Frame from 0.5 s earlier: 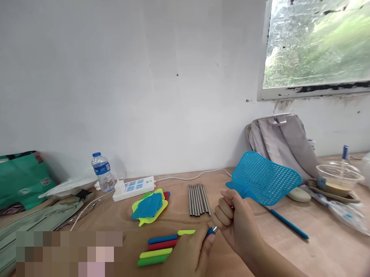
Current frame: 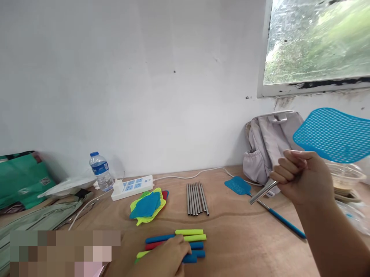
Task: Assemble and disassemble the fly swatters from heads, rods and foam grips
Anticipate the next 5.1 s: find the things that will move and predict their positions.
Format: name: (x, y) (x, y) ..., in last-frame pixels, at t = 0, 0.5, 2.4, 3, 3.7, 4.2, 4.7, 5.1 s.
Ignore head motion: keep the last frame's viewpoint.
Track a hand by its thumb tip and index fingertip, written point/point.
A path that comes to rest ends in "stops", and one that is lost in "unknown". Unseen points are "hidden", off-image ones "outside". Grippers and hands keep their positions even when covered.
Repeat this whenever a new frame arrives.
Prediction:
blue fly swatter head: (335, 135) (213, 157) (175, 240) (192, 238) (192, 236) (181, 235) (178, 221) (170, 239)
telescopic metal rod: (272, 184) (230, 218) (224, 202) (231, 192) (237, 189) (236, 190) (230, 194) (227, 203)
blue foam grip: (186, 259) (190, 267) hidden hidden hidden hidden hidden hidden
left hand: (176, 265)/(191, 262) (191, 253)/(197, 257) (173, 226)/(171, 218) unknown
right hand: (288, 153)/(303, 168) (216, 184)/(224, 191) (206, 211)/(210, 221) (217, 197)/(227, 209) (226, 190)/(237, 202) (230, 184)/(241, 197) (205, 206)/(206, 209) (199, 213)/(208, 225)

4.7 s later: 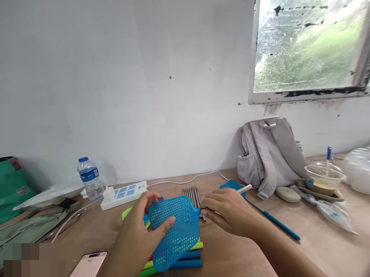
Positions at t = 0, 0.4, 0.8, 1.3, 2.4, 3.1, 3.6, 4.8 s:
blue fly swatter head: (175, 229) (167, 250) (195, 263) (135, 208) (140, 212) (138, 218) stops
telescopic metal rod: (227, 199) (224, 208) (225, 207) hidden (206, 205) stops
blue fly swatter head: (232, 187) (232, 187) (232, 187) (232, 187) (232, 187) (232, 187) (232, 187) (251, 209)
telescopic metal rod: (255, 206) (255, 206) (255, 206) (255, 206) (255, 206) (255, 206) (255, 206) (233, 233)
blue foam grip: (282, 225) (282, 225) (282, 225) (282, 225) (282, 225) (282, 225) (277, 220) outside
left hand: (171, 217)/(162, 200) (189, 254)/(196, 224) unknown
right hand: (203, 212)/(204, 215) (196, 219)/(206, 232) (213, 211)/(228, 221) unknown

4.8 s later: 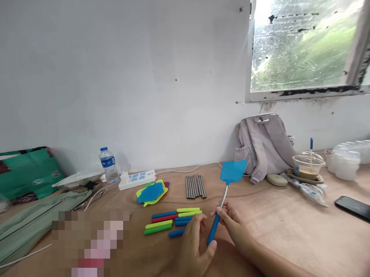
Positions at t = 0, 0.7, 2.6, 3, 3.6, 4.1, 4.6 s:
blue fly swatter head: (233, 171) (251, 192) (225, 186) (227, 186) (242, 186) (252, 185) (248, 184)
telescopic metal rod: (224, 197) (232, 211) (221, 208) (222, 209) (231, 210) (240, 212) (235, 213)
blue foam grip: (213, 229) (219, 226) (218, 238) (221, 235) (228, 243) (169, 250) (163, 237)
left hand: (210, 239)/(209, 220) (214, 231)/(219, 226) (213, 226)/(216, 241) (215, 225)/(220, 239) (226, 240)/(231, 252) (166, 256)/(168, 247) (151, 243)/(159, 229)
right hand: (217, 207)/(217, 209) (226, 197)/(233, 209) (218, 191)/(223, 203) (217, 189)/(224, 201) (231, 186)/(227, 185) (240, 187)/(247, 196) (238, 187)/(245, 198)

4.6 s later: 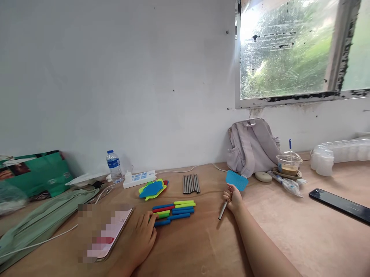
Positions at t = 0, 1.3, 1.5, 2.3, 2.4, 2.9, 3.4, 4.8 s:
blue fly swatter head: (236, 181) (227, 178) (225, 179) (211, 148) (209, 148) (200, 163) (199, 160) (152, 190)
telescopic metal rod: (224, 205) (221, 206) (220, 204) (197, 174) (192, 173) (168, 184) (173, 185) (133, 176)
left hand: (152, 228)/(159, 218) (154, 227)/(159, 225) (154, 229)/(161, 225) (201, 173)/(202, 170) (196, 169)/(198, 165) (184, 174)/(188, 176) (189, 170)/(186, 179) (119, 162)/(122, 174)
right hand: (228, 183)/(233, 192) (222, 183)/(226, 189) (221, 182)/(223, 188) (201, 161)/(199, 161) (195, 163)/(195, 161) (199, 160)/(197, 161) (201, 157)/(199, 164) (160, 182)/(161, 180)

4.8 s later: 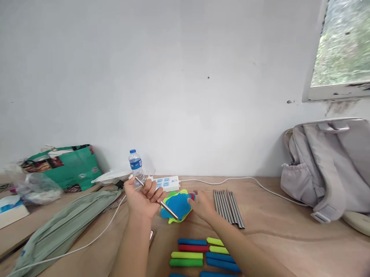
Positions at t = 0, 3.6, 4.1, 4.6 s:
blue foam grip: (217, 275) (217, 275) (224, 266) (231, 256)
blue fly swatter head: (176, 205) (167, 207) stops
telescopic metal rod: (156, 198) (242, 206) (246, 203) (276, 209)
right hand: (188, 199)/(188, 196) (247, 218)/(247, 213) (251, 212)/(251, 220) (258, 212)/(259, 212)

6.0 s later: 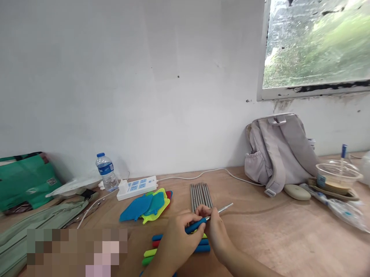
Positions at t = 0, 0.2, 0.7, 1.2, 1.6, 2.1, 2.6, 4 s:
blue foam grip: (194, 226) (196, 228) (227, 231) (247, 242) (250, 228) (253, 209) (257, 215) (247, 220)
blue fly swatter head: (136, 208) (136, 208) (136, 208) (138, 206) (138, 193) (172, 212) (178, 233) (177, 228)
telescopic metal rod: (219, 212) (219, 214) (223, 188) (218, 202) (210, 213) (211, 211) (205, 219) (214, 223)
left hand: (202, 224)/(206, 227) (204, 227)/(208, 230) (153, 198)/(159, 190) (134, 219)/(142, 208) (129, 189)/(129, 186) (177, 207)/(177, 205) (184, 226)/(189, 227) (185, 209)/(175, 206)
right hand: (206, 207)/(199, 219) (204, 211)/(198, 222) (214, 194)/(215, 198) (217, 204)/(219, 212) (211, 218)/(216, 226) (219, 213)/(214, 214) (216, 224)/(203, 215) (213, 224)/(209, 226)

